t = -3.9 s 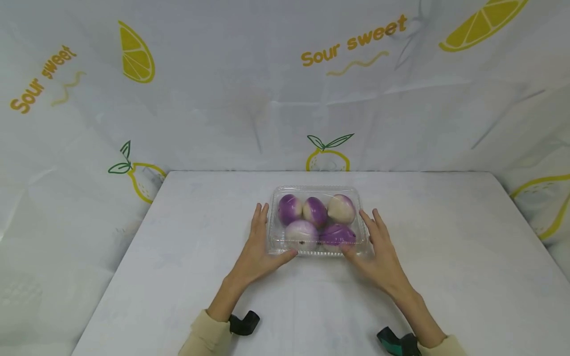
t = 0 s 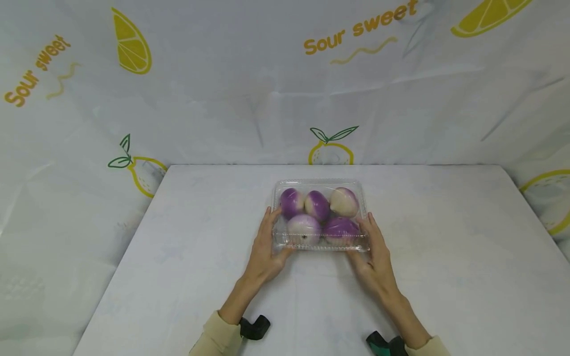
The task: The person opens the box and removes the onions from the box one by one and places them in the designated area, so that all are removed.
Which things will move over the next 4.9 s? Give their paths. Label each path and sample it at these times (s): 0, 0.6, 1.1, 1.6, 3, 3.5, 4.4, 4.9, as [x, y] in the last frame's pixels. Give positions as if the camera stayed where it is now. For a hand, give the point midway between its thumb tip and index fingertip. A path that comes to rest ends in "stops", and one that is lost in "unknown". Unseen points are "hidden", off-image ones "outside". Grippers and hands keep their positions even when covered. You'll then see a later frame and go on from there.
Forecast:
right hand: [358, 233] [360, 235] [359, 236] [360, 236] [359, 230] [363, 230] [373, 223] [383, 182]

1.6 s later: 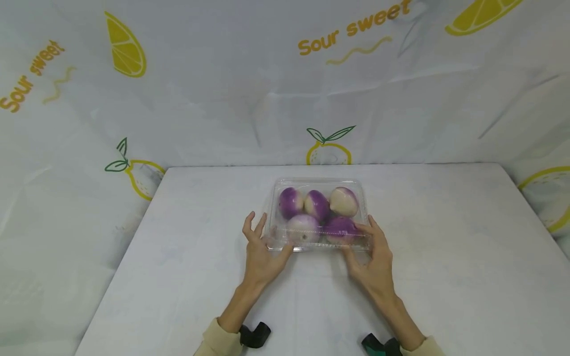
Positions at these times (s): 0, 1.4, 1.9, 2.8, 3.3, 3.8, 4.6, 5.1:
clear plastic clamshell box: [319, 215] [320, 215] [321, 216] [323, 214] [322, 214] [323, 207] stops
left hand: [281, 228] [291, 225] [291, 225] [291, 229] [291, 236] stops
right hand: [358, 236] [357, 230] [361, 230] [370, 223] [380, 182] [382, 174] [372, 187] [370, 196]

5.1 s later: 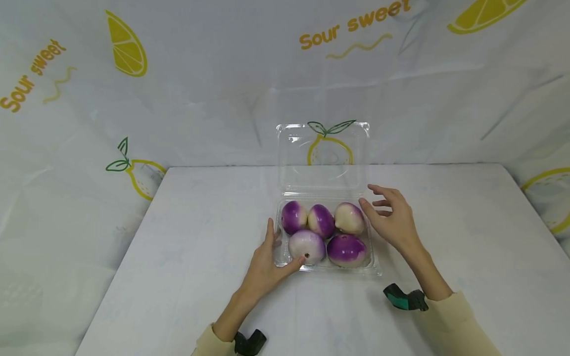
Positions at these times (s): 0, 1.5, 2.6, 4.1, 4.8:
purple onion: [346, 250] [347, 248] [346, 248] [370, 218] [395, 211]
right hand: [372, 195] [352, 249] [347, 247] [379, 224] [404, 215]

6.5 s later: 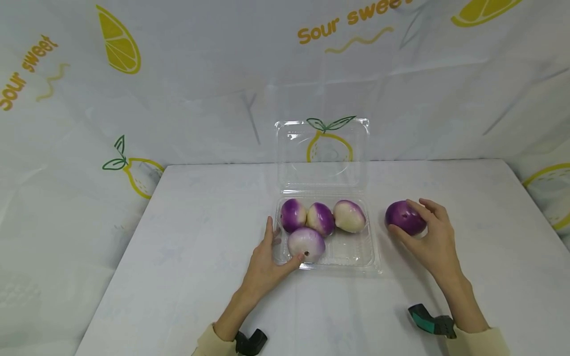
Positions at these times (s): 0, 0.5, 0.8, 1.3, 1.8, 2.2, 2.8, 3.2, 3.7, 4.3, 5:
white and purple onion: [349, 217] [349, 217] [349, 217] [349, 217] [349, 215] [350, 215] [363, 212] [382, 211] [405, 211] [454, 205] [453, 216]
right hand: [407, 218] [396, 212] [377, 211] [358, 214] [355, 213] [354, 214] [370, 213] [389, 215] [412, 216] [459, 206] [460, 213]

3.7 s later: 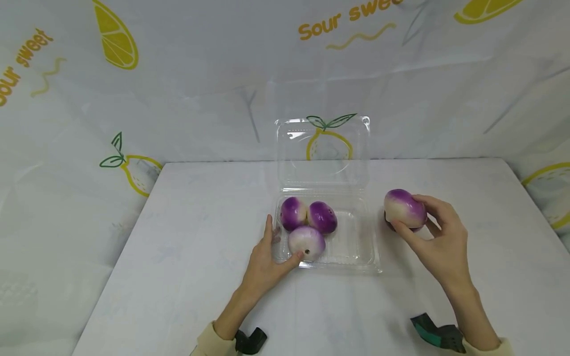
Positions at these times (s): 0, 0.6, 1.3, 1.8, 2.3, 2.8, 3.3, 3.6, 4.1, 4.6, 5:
white and purple onion: [405, 210] [455, 204] [453, 215] [446, 218] [444, 219] [445, 218] [446, 217] stops
right hand: [412, 215] [460, 205] [460, 212] [455, 216] [455, 214] [453, 216] [453, 216] [453, 217] [457, 218] [450, 212] [421, 209]

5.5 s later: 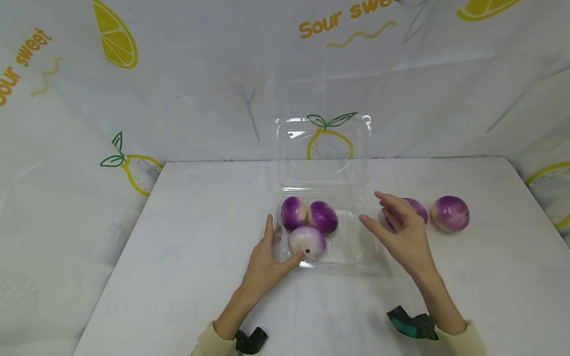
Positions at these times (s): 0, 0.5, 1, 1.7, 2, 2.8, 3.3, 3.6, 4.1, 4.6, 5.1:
purple onion with white patch: [323, 217] [323, 217] [323, 217] [324, 215] [324, 215] [326, 213] [327, 211] [334, 206] [349, 203] [379, 197] [425, 193]
right hand: [376, 208] [350, 208] [335, 211] [331, 213] [331, 213] [331, 212] [332, 212] [337, 208] [353, 205] [384, 199] [431, 194]

